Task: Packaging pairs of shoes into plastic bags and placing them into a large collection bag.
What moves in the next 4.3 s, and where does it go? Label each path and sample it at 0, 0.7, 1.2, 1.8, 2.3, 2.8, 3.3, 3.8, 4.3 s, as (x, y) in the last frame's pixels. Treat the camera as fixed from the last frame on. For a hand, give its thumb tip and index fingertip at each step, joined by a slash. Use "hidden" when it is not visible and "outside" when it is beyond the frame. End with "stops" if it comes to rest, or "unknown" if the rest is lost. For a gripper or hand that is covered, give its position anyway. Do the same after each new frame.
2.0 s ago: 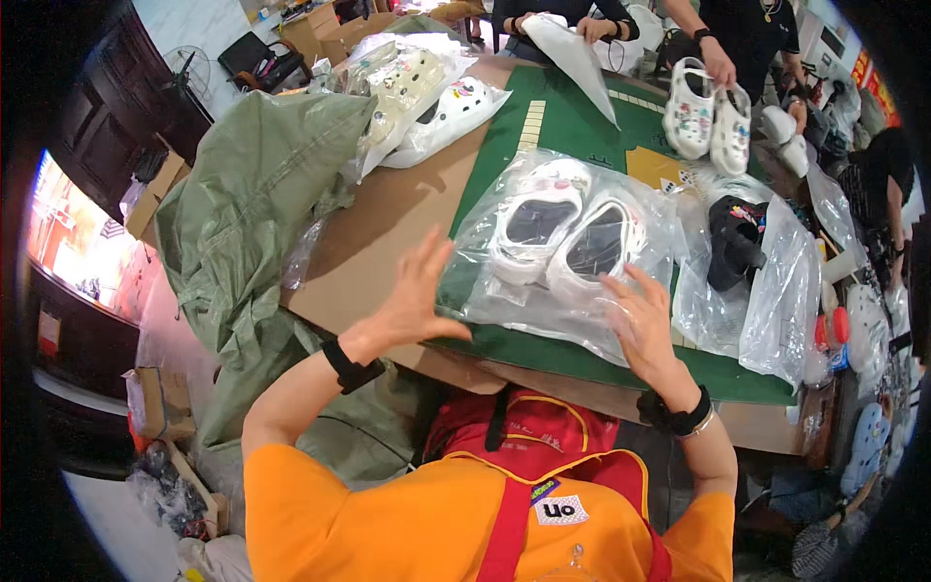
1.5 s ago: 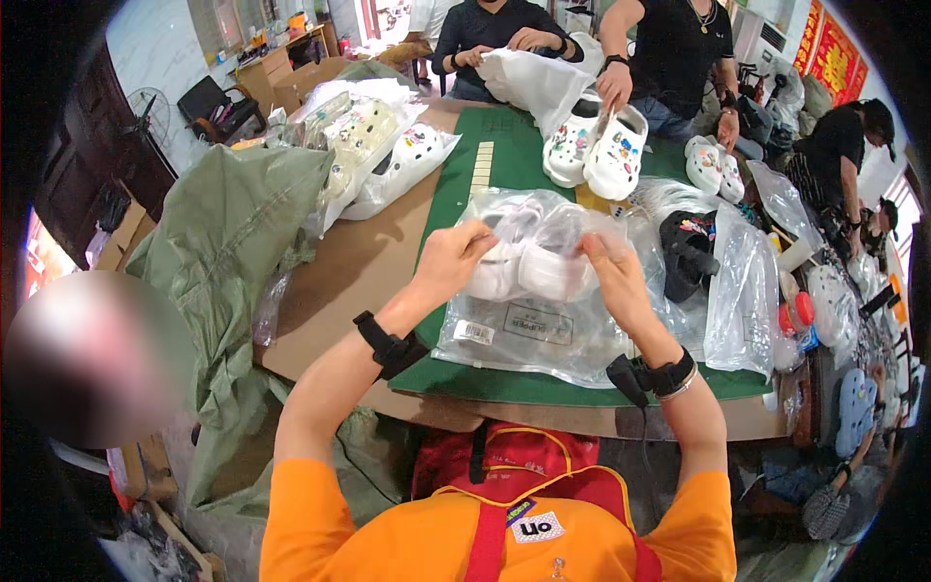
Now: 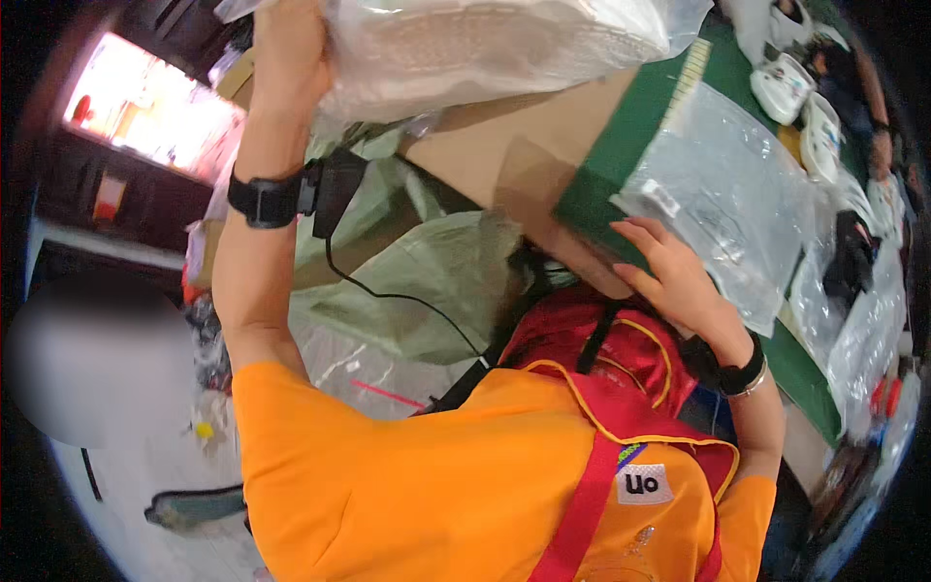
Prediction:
bagged pair of white clogs: (487, 47) (331, 230) (402, 309) (355, 309) hidden hidden hidden hidden hidden
clear plastic bag: (720, 196) (720, 196) (720, 196) (720, 196) (720, 196) (720, 196) (736, 200) (743, 191) (734, 191)
large green woven collection sack: (415, 284) (399, 314) (386, 290) (391, 295) (384, 297) (429, 282) (461, 280) stops
left hand: outside (242, 221)/(252, 218) (367, 283)/(372, 278) (323, 313)/(322, 310) (387, 323)/(387, 314) (422, 213)/(432, 208) (674, 227)/(681, 221) (700, 167)/(688, 161) (674, 199)/(670, 194)
right hand: (624, 271)/(621, 225) (497, 306)/(492, 306) (523, 363)/(511, 361) (515, 375)/(508, 375) (511, 375)/(506, 372) (548, 332)/(540, 316) (721, 308)/(728, 288) (755, 307)/(747, 280) (824, 188)/(823, 175)

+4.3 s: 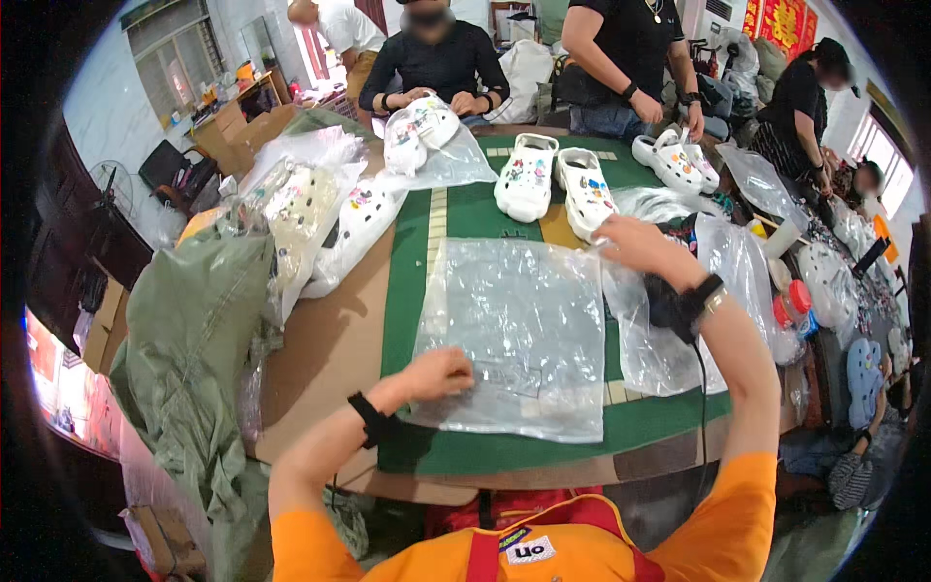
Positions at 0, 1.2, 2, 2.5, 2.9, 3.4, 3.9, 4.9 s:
pair of white clogs with panda charm: (556, 185) (558, 178) (406, 344) (389, 385) (393, 378) (368, 391) (367, 395) (485, 476)
clear plastic bag: (516, 338) (514, 326) (507, 342) (507, 342) (507, 342) (509, 367) (501, 365) (510, 379)
left hand: (470, 383)/(466, 377) (491, 401)/(483, 395) (347, 397)/(321, 367) (342, 406)/(320, 378) (362, 392)/(348, 379) (342, 400)/(327, 395) (345, 413)/(324, 409) (441, 478)/(452, 447)
right hand: (603, 254)/(597, 240) (577, 163)/(570, 151) (402, 367)/(393, 367) (411, 389)/(387, 391) (568, 452)/(545, 421) (586, 423)/(571, 419) (594, 425)/(582, 403) (588, 427)/(581, 377)

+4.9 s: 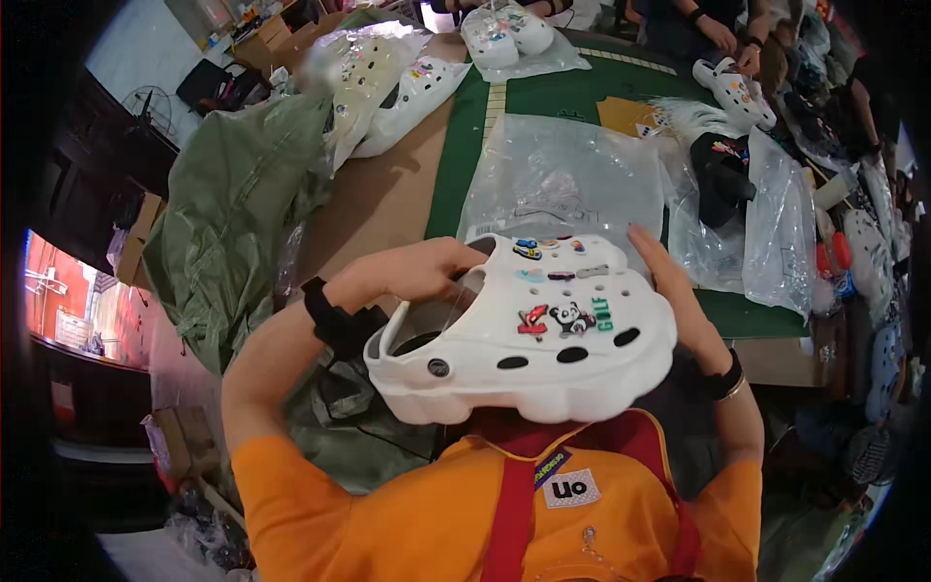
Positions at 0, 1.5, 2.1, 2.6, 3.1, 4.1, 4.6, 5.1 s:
pair of white clogs with panda charm: (524, 323) (540, 231) (538, 234) (562, 197) (589, 158) (589, 129) (595, 129) (584, 195)
clear plastic bag: (567, 186) (593, 172) (590, 175) (600, 151) (584, 196) (593, 125) (597, 122) (606, 197)
left hand: (479, 312)/(494, 284) (466, 201)/(471, 186) (452, 208)/(453, 208) (469, 157)/(477, 145) (478, 115)/(487, 121) (469, 7)/(484, 16) (470, 87)/(479, 78) (514, 272)/(528, 266)
right hand: (634, 290)/(632, 231) (581, 314)/(567, 264) (585, 310)/(575, 259) (648, 222)/(653, 164) (695, 180)/(674, 132) (726, 114)/(700, 67) (724, 176)/(711, 120) (633, 308)/(630, 258)

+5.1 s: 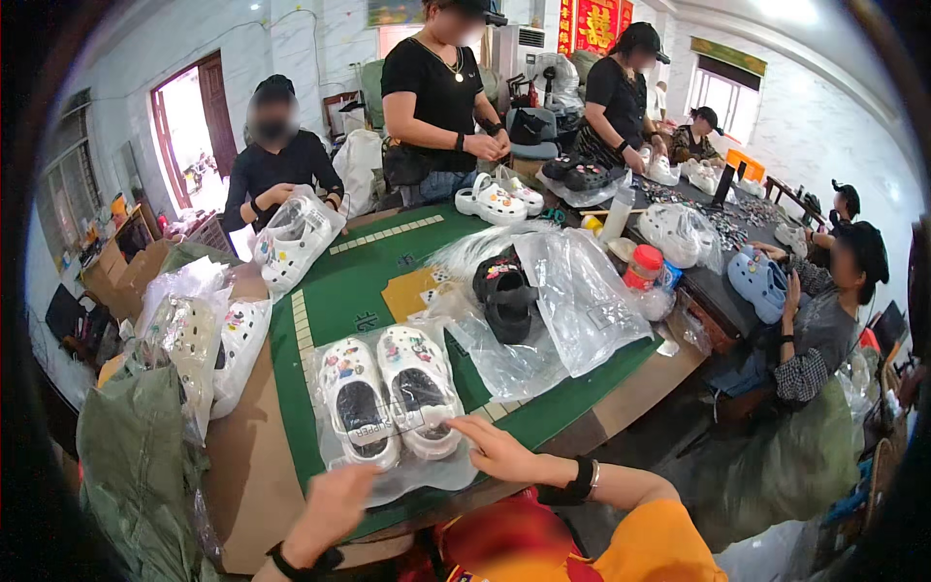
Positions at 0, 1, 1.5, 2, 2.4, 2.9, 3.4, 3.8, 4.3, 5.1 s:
pair of white clogs with panda charm: (387, 396) (383, 389) (387, 391) (384, 396) (382, 392) (381, 396) (384, 410) (386, 428) (362, 435) (226, 550)
clear plastic bag: (387, 407) (387, 403) (389, 408) (389, 410) (389, 409) (388, 414) (397, 425) (399, 442) (371, 454) (240, 562)
left hand: (366, 483)/(374, 473) (428, 452)/(434, 419) (393, 433)/(390, 416) (383, 479)/(372, 432) (367, 479)/(357, 439) (343, 415)/(317, 402) (345, 420)/(325, 410) (343, 448)/(326, 428) (319, 512)/(304, 470) outside
right hand: (477, 453)/(448, 422) (473, 448)/(468, 437) (484, 451)/(471, 438) (489, 454)/(484, 447) (491, 459)/(484, 447) (430, 391)/(461, 366) (431, 384)/(413, 402) (443, 403)/(421, 422) (418, 469)/(417, 434) outside/(252, 527)

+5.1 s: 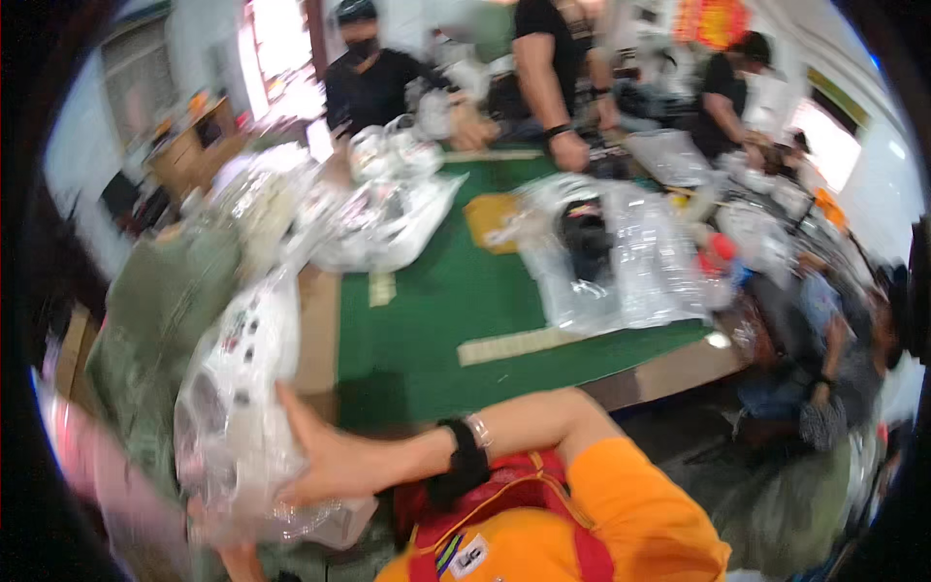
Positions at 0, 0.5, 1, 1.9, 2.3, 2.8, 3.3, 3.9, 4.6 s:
pair of white clogs with panda charm: (240, 400) (185, 520) (148, 550) (286, 562) (283, 541) (314, 537) (315, 553) hidden hidden
clear plastic bag: (250, 415) (202, 536) (162, 559) (296, 574) (296, 553) (319, 541) (316, 552) hidden hidden
large green woven collection sack: (333, 486) (333, 486) (333, 486) (239, 503) (265, 526) (278, 543) (290, 538) (343, 521) (343, 521)
left hand: (202, 502)/(208, 468) outside/(175, 574) unknown
right hand: (286, 497)/(279, 379) (251, 548)/(241, 525) (318, 519)/(275, 518) (400, 492)/(394, 488) (418, 532)/(407, 538) (414, 532)/(403, 534) (406, 520)/(394, 519) (402, 446)/(373, 417) (487, 318)/(476, 307)

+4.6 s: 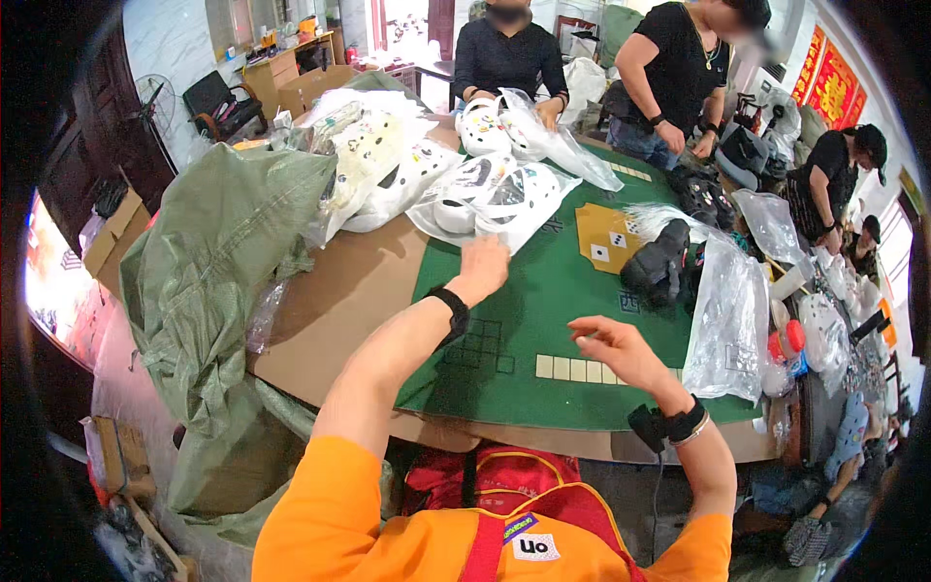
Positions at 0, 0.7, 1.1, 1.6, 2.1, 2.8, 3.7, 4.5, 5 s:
bagged pair of white clogs with colorful charms: (492, 199) (533, 275) (530, 275) (534, 277) (537, 287) (531, 294) (190, 460) (249, 545) (300, 458)
large green woven collection sack: (291, 444) (291, 444) (291, 444) (291, 444) (291, 444) (291, 444) (291, 444) (268, 526) (273, 506)
left hand: (507, 259)/(501, 255) (518, 339)/(537, 323) (508, 330)/(528, 315) (510, 356)/(537, 348) (457, 338)/(476, 313) (499, 290)/(482, 275) (171, 521)/(153, 497) (212, 517)/(215, 512) (253, 462)/(245, 442)
right hand: (579, 347)/(569, 330) (593, 359)/(590, 339) (578, 342)/(563, 310) (592, 352)/(586, 318) (581, 373)/(589, 336) (572, 327)/(557, 328) (332, 484)/(315, 452) (405, 543)/(393, 549) (418, 530)/(404, 535)

